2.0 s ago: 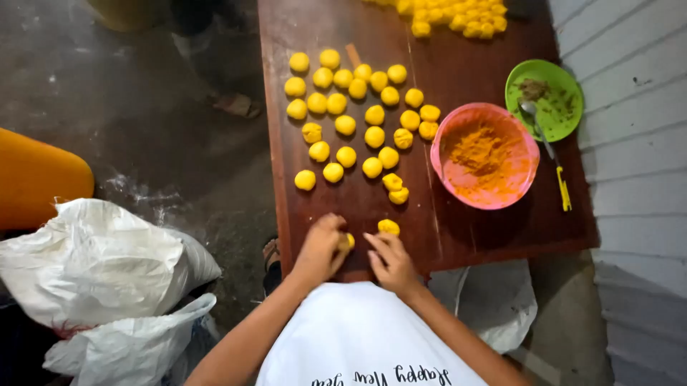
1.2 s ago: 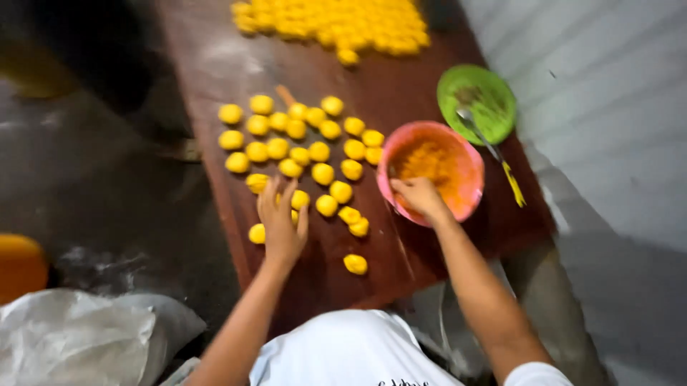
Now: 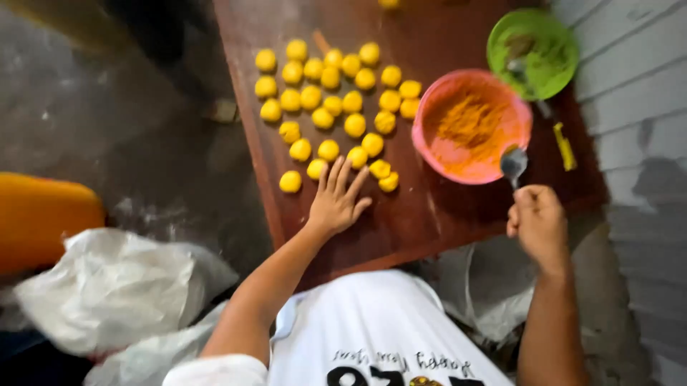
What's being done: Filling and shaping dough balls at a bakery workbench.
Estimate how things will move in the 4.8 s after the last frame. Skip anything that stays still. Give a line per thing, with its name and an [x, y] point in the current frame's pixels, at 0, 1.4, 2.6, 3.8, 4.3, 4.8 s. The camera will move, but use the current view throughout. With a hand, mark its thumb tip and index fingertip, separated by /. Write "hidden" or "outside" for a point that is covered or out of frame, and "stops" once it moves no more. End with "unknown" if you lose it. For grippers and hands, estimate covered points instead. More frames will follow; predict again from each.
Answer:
all-metal spoon: [514, 174] [449, 144] hidden [451, 139] stops
yellow dough ball: hidden [330, 211] [359, 209] [340, 229] stops
left hand: [370, 199]/[365, 167] [329, 210]/[322, 202] [359, 203]/[359, 186] [331, 228]/[338, 221] [339, 231]/[337, 225] [340, 231]/[338, 231]
right hand: [522, 195]/[519, 197] [467, 158]/[453, 144] [463, 166]/[460, 140] [352, 238]/[353, 201] [344, 231]/[341, 224] [348, 230]/[345, 225]

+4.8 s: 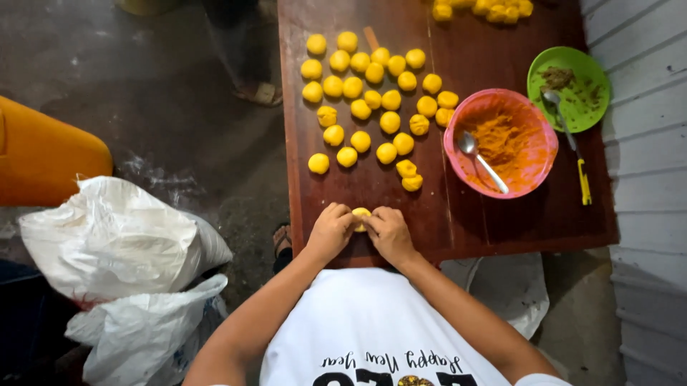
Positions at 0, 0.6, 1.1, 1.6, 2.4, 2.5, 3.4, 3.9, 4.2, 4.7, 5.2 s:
all-metal spoon: [481, 161] [481, 161] [481, 161] [481, 161] [481, 161] [481, 161] [478, 152] [474, 141] [487, 154] [433, 198] [451, 189]
yellow dough ball: [361, 219] [374, 209] [374, 118] [373, 30] stops
yellow dough ball: [442, 13] [442, 13] [442, 13] [429, 10] hidden hidden hidden [350, 219] [354, 199] [388, 197] [389, 201]
left hand: [358, 223]/[356, 223] [375, 217]/[382, 206] [383, 46]/[380, 17] [434, 25]/[431, 28] [394, 187]/[391, 156] [400, 193]/[400, 158] [380, 208]/[382, 179] [350, 216]/[345, 209] [345, 189]/[346, 187] [369, 179]/[383, 184] [379, 184]/[391, 184]
right hand: [364, 224]/[362, 219] [426, 212]/[420, 198] [422, 218]/[418, 205] [419, 231]/[413, 217] [427, 206]/[421, 195] [426, 203]/[420, 191] [487, 167]/[491, 166] [480, 167]/[480, 158] [497, 159]/[498, 165] [458, 219]/[436, 199] [479, 209]/[463, 194]

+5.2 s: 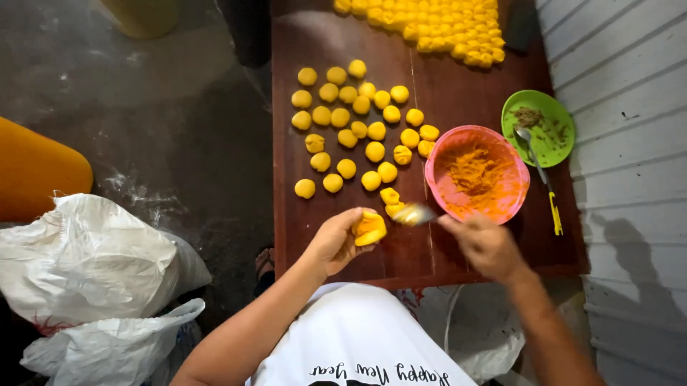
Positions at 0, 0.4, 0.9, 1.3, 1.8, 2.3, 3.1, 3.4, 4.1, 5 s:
all-metal spoon: [429, 218] [473, 189] stops
yellow dough ball: [369, 227] [388, 226] [387, 236] [371, 238] [353, 234] [349, 236] [359, 251] [368, 227] [442, 94] [442, 107]
left hand: [360, 210]/[373, 211] [384, 224]/[392, 204] [391, 256]/[393, 221] [375, 252]/[377, 225] [347, 256]/[346, 213] [347, 248]/[347, 219] [359, 261]/[365, 247] [367, 235]/[366, 207] [315, 244]/[322, 225] [325, 232]/[333, 218]
right hand: [457, 237]/[441, 222] [396, 257]/[403, 215] [398, 242]/[399, 224] [377, 242]/[377, 228] [356, 251]/[359, 223] [351, 245]/[353, 234] [396, 231]/[390, 219] [376, 236]/[373, 226] [439, 105]/[448, 89] [443, 71]/[440, 60]

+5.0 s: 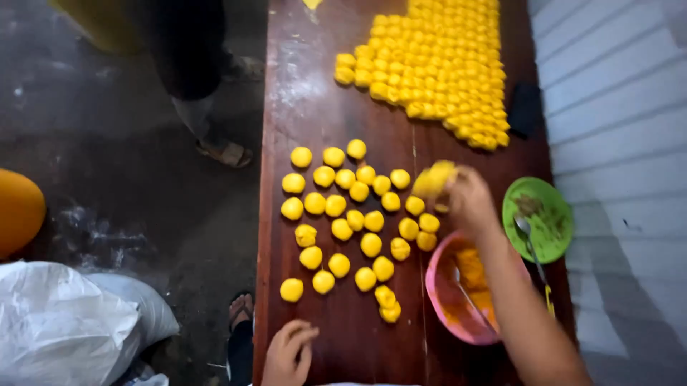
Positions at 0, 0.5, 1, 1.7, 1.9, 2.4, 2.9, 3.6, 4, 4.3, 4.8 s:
all-metal spoon: [472, 299] [472, 299] [472, 299] [456, 296] [486, 295] [471, 295] [465, 316] outside [427, 365] [451, 351] [488, 329]
yellow dough ball: [427, 184] [331, 377] hidden hidden hidden [328, 379] [346, 385] outside outside [355, 335] outside
yellow dough ball: [443, 174] [384, 356] [371, 368] stops
left hand: [305, 351]/[315, 334] [325, 362]/[328, 347] [366, 363]/[375, 325] [358, 352]/[362, 318] [341, 347]/[348, 323] [322, 353]/[317, 341] [332, 357]/[330, 330] [356, 358]/[365, 351] [380, 370]/[387, 356] [350, 372]/[360, 352] outside/[366, 382]
right hand: [452, 187]/[450, 172] [395, 359]/[389, 342] [456, 367]/[458, 354] [476, 311]/[477, 311] [500, 319]/[500, 318] [480, 326]/[479, 303] [478, 330]/[484, 343] outside unknown

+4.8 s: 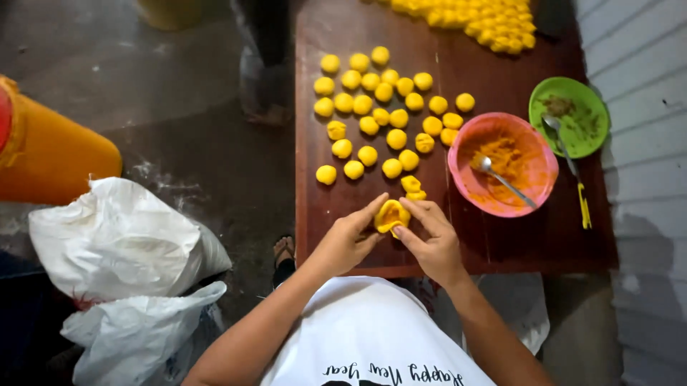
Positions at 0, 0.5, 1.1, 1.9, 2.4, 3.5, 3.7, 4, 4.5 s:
all-metal spoon: [507, 181] [507, 181] [507, 181] [507, 181] [507, 181] [484, 163] [481, 160] [476, 154] [459, 167]
yellow dough ball: [391, 217] [364, 218] [349, 221] [351, 228] [450, 200] stops
yellow dough ball: [398, 230] [398, 230] [398, 230] [398, 230] [403, 228] hidden hidden [350, 216] [357, 203]
left hand: [379, 241]/[385, 195] [359, 224]/[362, 218] [348, 230]/[348, 225] [327, 216]/[328, 199] [399, 239]/[408, 222] [388, 196]/[388, 165] [383, 195]/[385, 172] [351, 219]/[352, 199] [359, 192]/[354, 186]
right hand: [390, 232]/[399, 201] [366, 232]/[366, 211] [357, 229]/[354, 223] [353, 238]/[354, 221] [441, 222]/[450, 202] [494, 179]/[497, 173] [484, 178]/[486, 159] [476, 175]/[477, 171] [463, 168]/[457, 171]

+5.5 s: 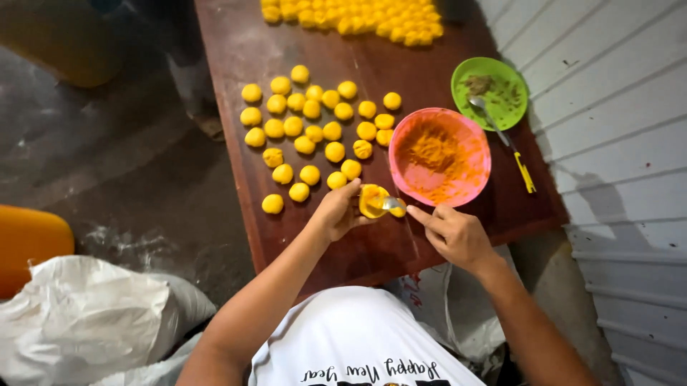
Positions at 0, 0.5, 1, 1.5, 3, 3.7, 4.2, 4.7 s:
all-metal spoon: [404, 207] [419, 201] [445, 183] stops
yellow dough ball: [372, 200] [359, 203] [364, 212] [361, 229] [335, 247] [328, 255] [327, 247] [328, 253]
left hand: [357, 179]/[371, 189] [351, 186]/[361, 190] [365, 212]/[364, 193] [361, 250]/[358, 209] [329, 260]/[329, 254] [325, 267]/[325, 258] stops
right hand: [428, 222]/[407, 208] [448, 215]/[439, 210] [375, 229]/[373, 200] [367, 234]/[365, 211] [345, 256]/[338, 241] [337, 263]/[332, 251] [337, 256]/[332, 239] [339, 261]/[332, 255]

